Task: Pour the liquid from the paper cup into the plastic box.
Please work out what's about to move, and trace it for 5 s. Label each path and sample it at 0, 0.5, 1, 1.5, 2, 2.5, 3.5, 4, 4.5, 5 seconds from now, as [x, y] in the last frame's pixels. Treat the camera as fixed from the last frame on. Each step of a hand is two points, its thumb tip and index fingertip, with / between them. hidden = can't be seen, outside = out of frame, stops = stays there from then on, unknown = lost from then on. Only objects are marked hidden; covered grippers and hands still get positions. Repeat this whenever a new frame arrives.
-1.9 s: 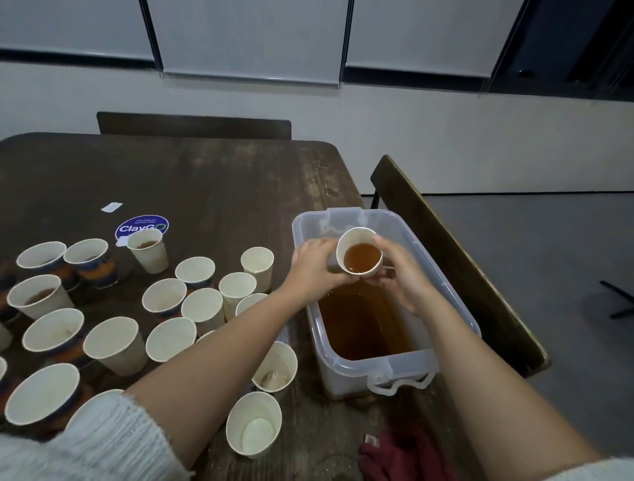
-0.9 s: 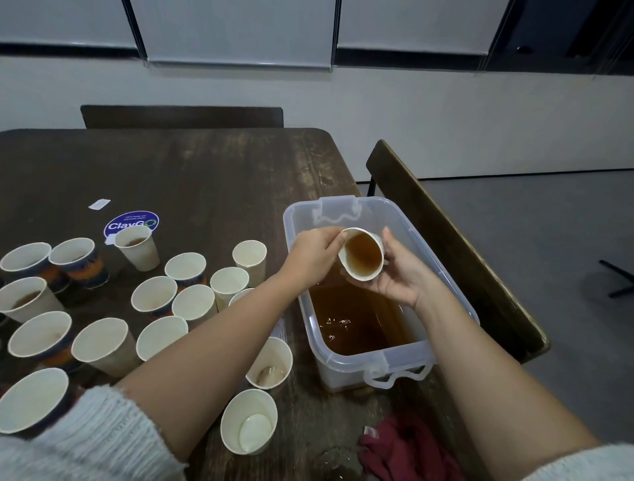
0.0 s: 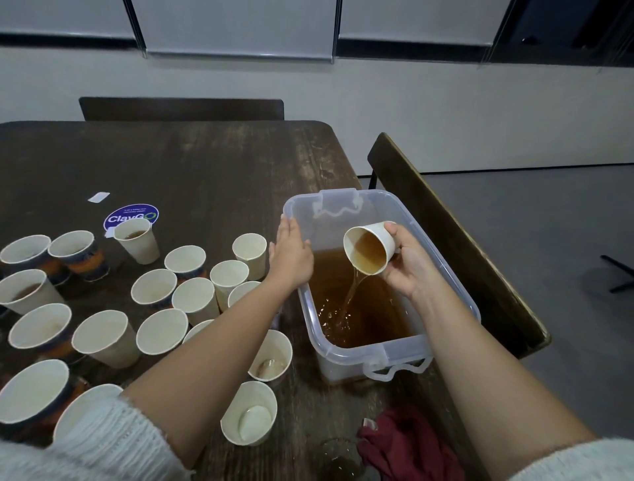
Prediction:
white paper cup: [369, 248] [370, 244] [369, 242] [365, 243] [279, 197] [90, 234] [98, 287] stops
white paper cup: [138, 241] [138, 241] [138, 241] [138, 241] [138, 241] [134, 240] [126, 239] [116, 200] [252, 189] [378, 214]
left hand: [305, 239]/[291, 215] [302, 239]/[289, 214] [302, 239]/[290, 214] [302, 239]/[290, 214] [297, 222]/[280, 151] [98, 240]/[100, 203] [103, 258]/[103, 242] [141, 237]/[125, 202] [275, 229]/[255, 193] [324, 244]/[300, 217]
right hand: [377, 226]/[373, 231] [375, 223]/[379, 226] [374, 222]/[383, 221] [359, 231]/[386, 214] [293, 171]/[277, 185] [147, 221]/[154, 226] [148, 235]/[141, 243] [143, 191]/[130, 201] [202, 193]/[253, 166] [351, 218]/[374, 183]

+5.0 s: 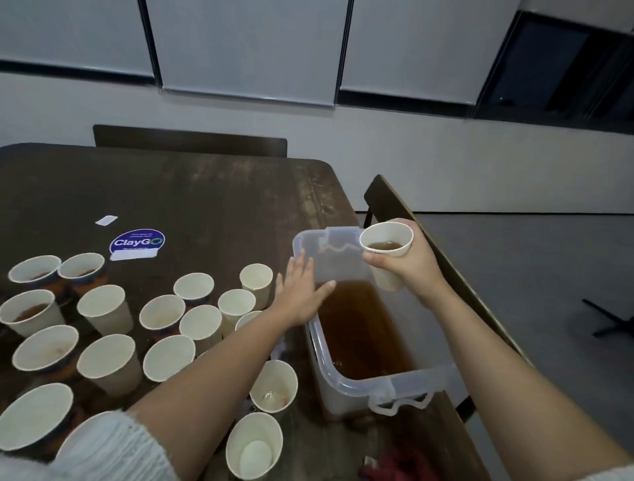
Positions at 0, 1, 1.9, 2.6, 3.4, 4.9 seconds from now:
white paper cup: [386, 254] [386, 263] [384, 257] [380, 260] [366, 270] [141, 264]
left hand: [332, 278]/[309, 252] [320, 277]/[311, 255] [318, 277]/[311, 255] [318, 277]/[311, 256] [319, 277]/[312, 256] [75, 281]/[85, 236]
right hand: [362, 257]/[382, 226] [373, 285]/[380, 241] [375, 283]/[378, 237] [374, 289]/[369, 241] [369, 286]/[349, 246] [127, 267]/[158, 238]

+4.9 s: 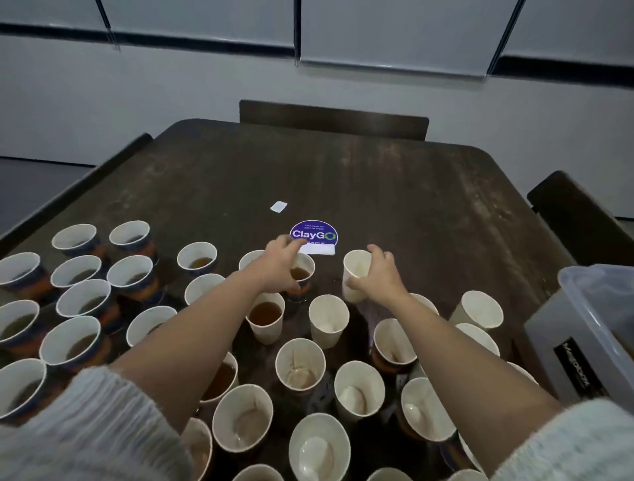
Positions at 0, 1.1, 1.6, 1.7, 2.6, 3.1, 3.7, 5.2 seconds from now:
white paper cup: [357, 275] [364, 289] stops
blue and orange paper cup: [299, 276] [338, 229] [561, 221] outside outside outside outside outside
left hand: [301, 286]/[304, 237] [347, 233]/[355, 189] outside/[594, 153] outside outside/[607, 312] stops
right hand: [346, 278]/[368, 245] [333, 262]/[358, 222] [487, 242]/[522, 205] [550, 254]/[595, 215] outside outside outside outside

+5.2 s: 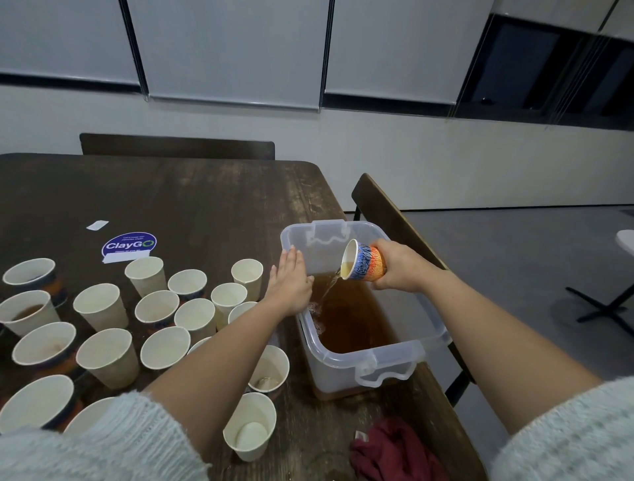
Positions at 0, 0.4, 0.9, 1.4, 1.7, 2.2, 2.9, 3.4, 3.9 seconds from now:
blue and orange paper cup: [363, 261] [362, 263] [362, 266] [338, 238] [249, 203] [75, 215] [101, 272] [83, 271] [83, 272]
left hand: [309, 272]/[297, 246] [308, 272]/[296, 246] [308, 272]/[297, 246] [334, 257]/[297, 219] [247, 185]/[217, 162] [58, 201]/[40, 163] [81, 274]/[81, 246] [59, 290]/[58, 266] [37, 322]/[54, 291]
right hand: [368, 287]/[363, 254] [369, 288]/[363, 253] [370, 286]/[361, 250] [340, 264]/[337, 230] [229, 232]/[246, 194] [41, 234]/[76, 193] [71, 279]/[96, 257] [68, 280]/[87, 258] [60, 303]/[72, 284]

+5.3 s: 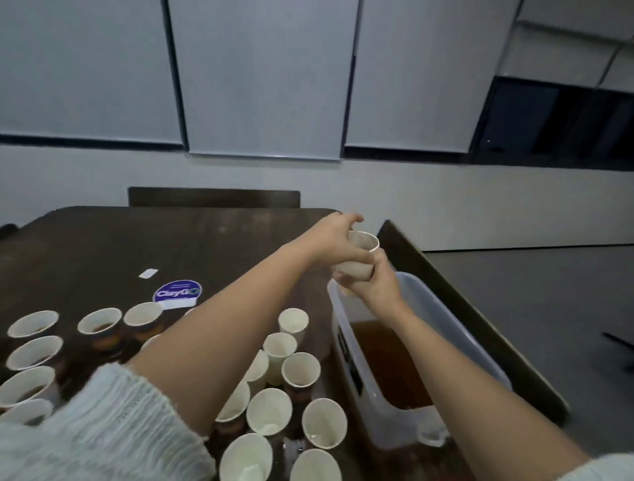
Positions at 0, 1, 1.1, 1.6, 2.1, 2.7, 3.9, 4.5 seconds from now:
white paper cup: [358, 255] [421, 314] [420, 314] [417, 318] [417, 317] [417, 316] [414, 312] [413, 312]
left hand: [377, 254]/[364, 215] [360, 321]/[346, 299] stops
right hand: [340, 278]/[356, 250] [413, 338]/[416, 302] [413, 339]/[414, 304] [412, 342]/[411, 306] [415, 342]/[410, 304] [414, 342]/[407, 303] [416, 334]/[406, 298] [417, 327]/[403, 293]

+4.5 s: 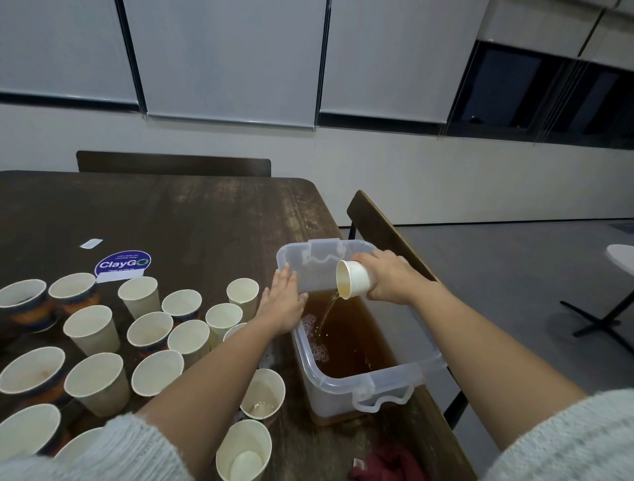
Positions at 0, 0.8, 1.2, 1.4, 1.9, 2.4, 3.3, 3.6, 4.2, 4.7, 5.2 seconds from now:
white paper cup: [354, 279] [338, 256] [187, 231] [74, 247] outside outside stops
white paper cup: hidden hidden hidden hidden outside outside outside outside outside [224, 228] [350, 262]
left hand: [303, 290]/[293, 267] [325, 285]/[295, 247] [194, 225]/[171, 190] [82, 238]/[64, 196] outside outside/[16, 316] outside outside [48, 272]/[32, 237] [255, 276]/[245, 230] [312, 294]/[297, 268]
right hand: [363, 295]/[350, 260] [340, 284]/[338, 242] [184, 261]/[193, 215] [64, 285]/[85, 230] outside/[11, 310] [31, 358]/[32, 351] outside outside [19, 227]/[46, 232] [212, 224]/[249, 204] [337, 276]/[350, 246]

